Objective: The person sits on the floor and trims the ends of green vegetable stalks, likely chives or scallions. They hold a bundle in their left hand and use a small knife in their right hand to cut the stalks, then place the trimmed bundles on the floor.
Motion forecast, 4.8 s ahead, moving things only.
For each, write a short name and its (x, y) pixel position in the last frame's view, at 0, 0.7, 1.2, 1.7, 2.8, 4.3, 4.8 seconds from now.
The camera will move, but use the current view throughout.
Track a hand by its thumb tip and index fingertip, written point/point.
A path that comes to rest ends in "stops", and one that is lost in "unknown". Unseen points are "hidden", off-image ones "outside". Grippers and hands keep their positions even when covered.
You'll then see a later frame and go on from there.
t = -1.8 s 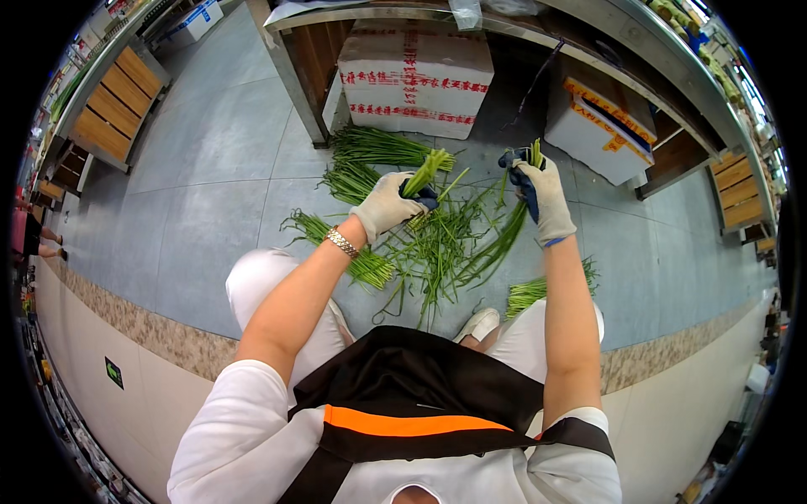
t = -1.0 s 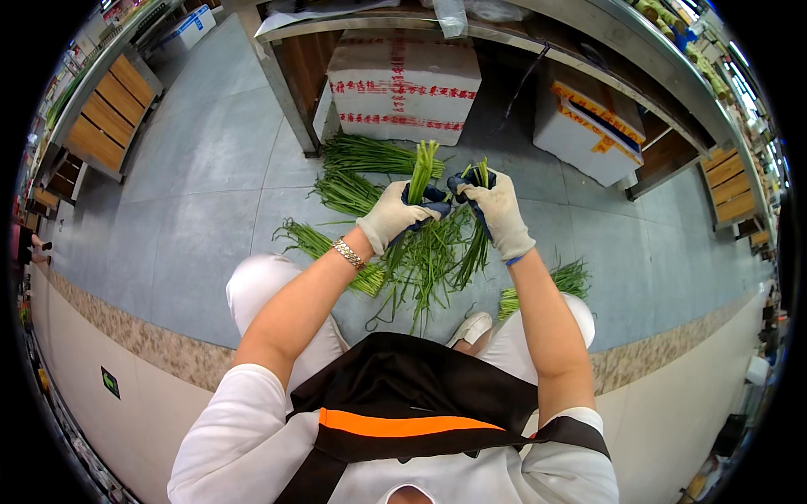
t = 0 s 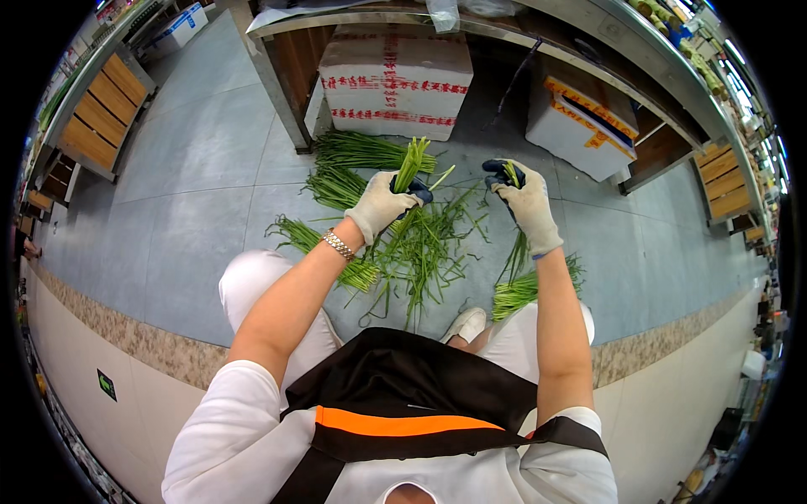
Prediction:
bunch of green chives: (403, 180) (418, 185) (424, 189) (413, 177) (381, 159) (388, 201) (362, 180)
bunch of green chives: (521, 224) (522, 215) (495, 211) (524, 213) (462, 213) (474, 212) (511, 212)
left hand: (420, 200)/(420, 192) (433, 209)/(431, 202) (435, 212)/(432, 205) (431, 201)/(426, 195) (409, 159)/(409, 154) (408, 199)/(418, 181) (381, 170)/(381, 163)
right hand: (495, 188)/(494, 172) (498, 183)/(509, 167) (478, 196)/(480, 175) (508, 207)/(511, 182) (442, 184)/(435, 186) (465, 164)/(459, 161) (512, 156)/(511, 157)

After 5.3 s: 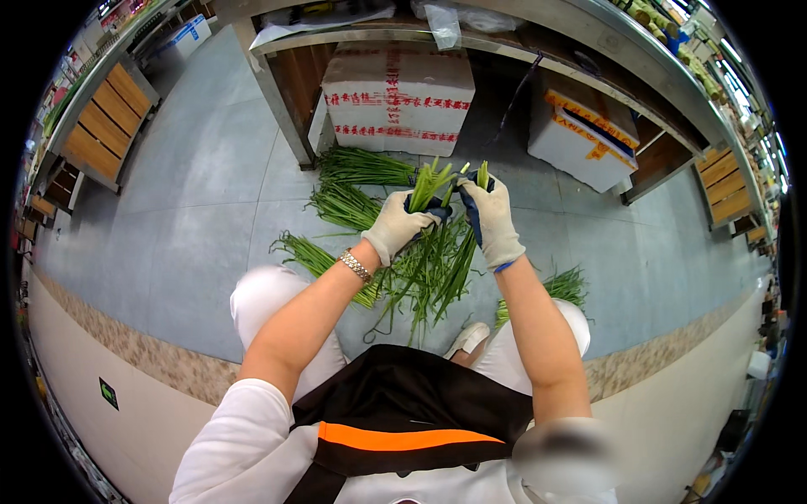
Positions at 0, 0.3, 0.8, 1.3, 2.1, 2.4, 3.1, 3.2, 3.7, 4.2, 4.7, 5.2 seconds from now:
bunch of green chives: (415, 205) (394, 223) (386, 222) (381, 217) (375, 209) (372, 209) (409, 233) (406, 232) (397, 237) (398, 246) (385, 232) (399, 231)
bunch of green chives: (470, 233) (475, 237) (474, 253) (467, 267) (470, 260) (529, 238) (468, 231) (474, 222) (467, 224) (460, 237) (478, 239) (468, 241)
left hand: (434, 216)/(434, 203) (416, 204)/(419, 200) (400, 182)/(405, 191) (381, 173)/(391, 167) (366, 164)/(378, 159) (367, 165)/(374, 159) (434, 222)/(440, 212) (430, 218)/(440, 212) (419, 201)/(439, 219) (427, 209)/(441, 231) (407, 196)/(424, 201) (425, 219)/(428, 217)
right hand: (462, 177)/(463, 183) (465, 184)/(458, 189) (450, 198)/(448, 203) (437, 224)/(437, 227) (456, 207)/(452, 206) (501, 200)/(505, 188) (467, 178)/(460, 180) (487, 168)/(475, 169) (482, 167)/(467, 167) (454, 187)/(445, 184) (479, 178)/(476, 180) (461, 184)/(457, 184)

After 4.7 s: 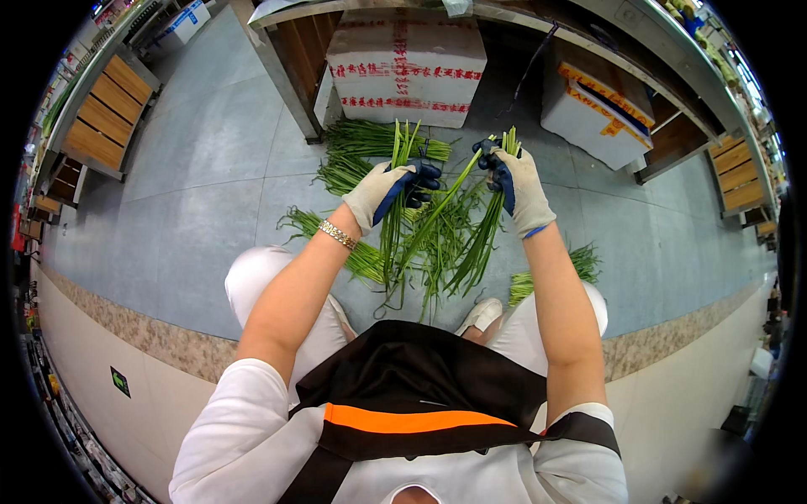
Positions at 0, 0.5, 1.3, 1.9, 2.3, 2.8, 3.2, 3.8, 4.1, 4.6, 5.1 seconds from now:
bunch of green chives: (395, 204) (409, 203) (405, 212) (400, 207) (404, 206) (411, 210) (412, 210) (405, 203) (398, 215) (411, 217) (405, 227)
bunch of green chives: (492, 212) (482, 214) (485, 213) (488, 213) (487, 212) (482, 214) (479, 217) (481, 216) (513, 203) (470, 224) (492, 208)
left hand: (417, 166)/(435, 172) (436, 191)/(440, 188) (436, 181)/(450, 188) (430, 186)/(436, 182) (433, 187)/(440, 181) (437, 187)/(445, 178) (435, 182)/(438, 176) (432, 189)/(437, 179) (424, 207)/(431, 197) (432, 185)/(444, 191) (434, 192)/(442, 211)
right hand: (493, 148)/(490, 150) (474, 154)/(470, 154) (484, 154)/(478, 154) (476, 161)/(469, 157) (477, 159)/(472, 158) (470, 167)/(462, 165) (467, 169)/(458, 166) (470, 167)/(466, 166) (523, 140)/(519, 138) (466, 181)/(459, 180) (503, 147)/(499, 144)

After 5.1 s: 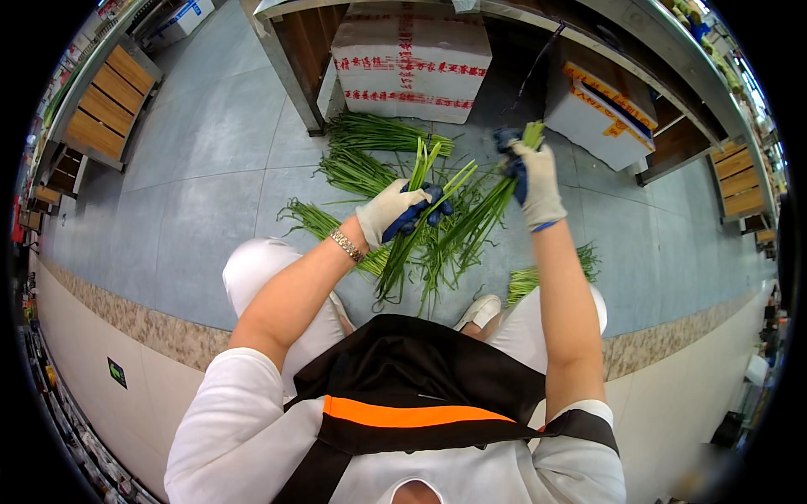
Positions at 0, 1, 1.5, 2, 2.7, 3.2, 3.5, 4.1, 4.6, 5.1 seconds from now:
bunch of green chives: (407, 220) (418, 192) (428, 185) (414, 162) (428, 178) (412, 176) (394, 168) (409, 180) (416, 195) (417, 193)
bunch of green chives: (494, 204) (461, 216) (460, 215) (457, 224) (470, 205) (475, 195) (494, 187) (522, 191) (512, 197) (514, 196)
left hand: (436, 186)/(444, 205) (438, 185)/(441, 180) (443, 194)/(442, 182) (429, 172)/(425, 148) (448, 202)/(453, 171) (438, 193)/(447, 162) (421, 173)/(420, 164) (435, 192)/(437, 184) (440, 218)/(450, 208) (444, 206)/(450, 202)
right hand: (506, 144)/(503, 140) (462, 167)/(455, 160) (468, 166)/(459, 161) (464, 167)/(455, 175) (495, 137)/(471, 137) (521, 128)/(496, 129) (559, 122)/(530, 116) (602, 134)/(576, 120) (589, 129)/(562, 119) (584, 130)/(556, 121)

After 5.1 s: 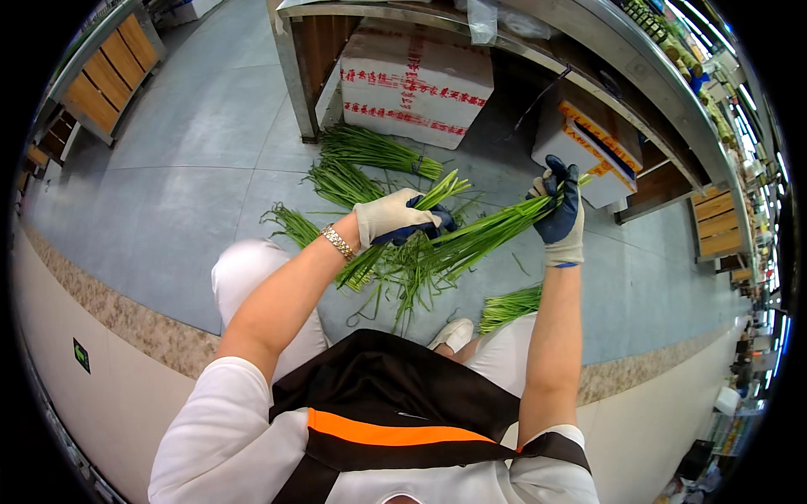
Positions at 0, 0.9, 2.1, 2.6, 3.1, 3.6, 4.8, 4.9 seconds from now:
bunch of green chives: (410, 214) (413, 226) (409, 212) (401, 212) (389, 210) (390, 227) (418, 220) (419, 219)
bunch of green chives: (502, 227) (480, 228) (473, 230) (487, 224) (502, 227) (496, 229) (501, 213) (502, 212)
left hand: (434, 230)/(440, 226) (447, 241)/(452, 234) (435, 229)/(431, 224) (420, 228)/(424, 219) (426, 201)/(434, 200) (434, 225)/(423, 232) (448, 230)/(442, 228) (445, 230)/(444, 225)
right hand: (576, 171)/(551, 160) (537, 166)/(510, 163) (520, 170)/(493, 171) (560, 167)/(533, 160) (585, 172)/(564, 162) (581, 172)/(560, 161) (575, 171)/(555, 158) (573, 170)/(553, 157)

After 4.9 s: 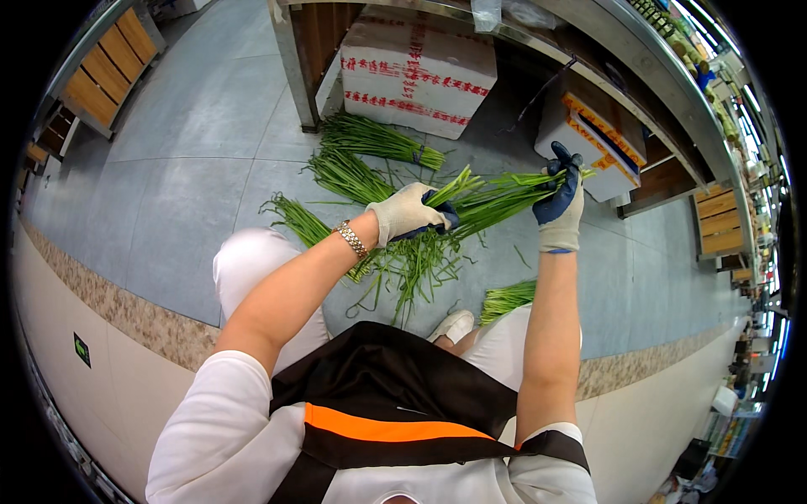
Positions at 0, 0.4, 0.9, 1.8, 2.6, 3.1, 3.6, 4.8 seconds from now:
bunch of green chives: (420, 208) (389, 189) (387, 195) (393, 209) (392, 211) (394, 214) (412, 204) (391, 197)
left hand: (447, 219)/(445, 215) (414, 180)/(420, 178) (426, 184)/(426, 183) (424, 221)/(423, 208) (436, 206)/(431, 209) (434, 216)/(430, 219) (431, 221)/(439, 199) (418, 180)/(424, 186)
right hand: (577, 160)/(557, 147) (606, 173)/(589, 157) (608, 176)/(591, 159) (593, 166)/(571, 152) (588, 167)/(567, 154) (589, 167)/(566, 153) (591, 168)/(569, 154) (598, 174)/(580, 158)

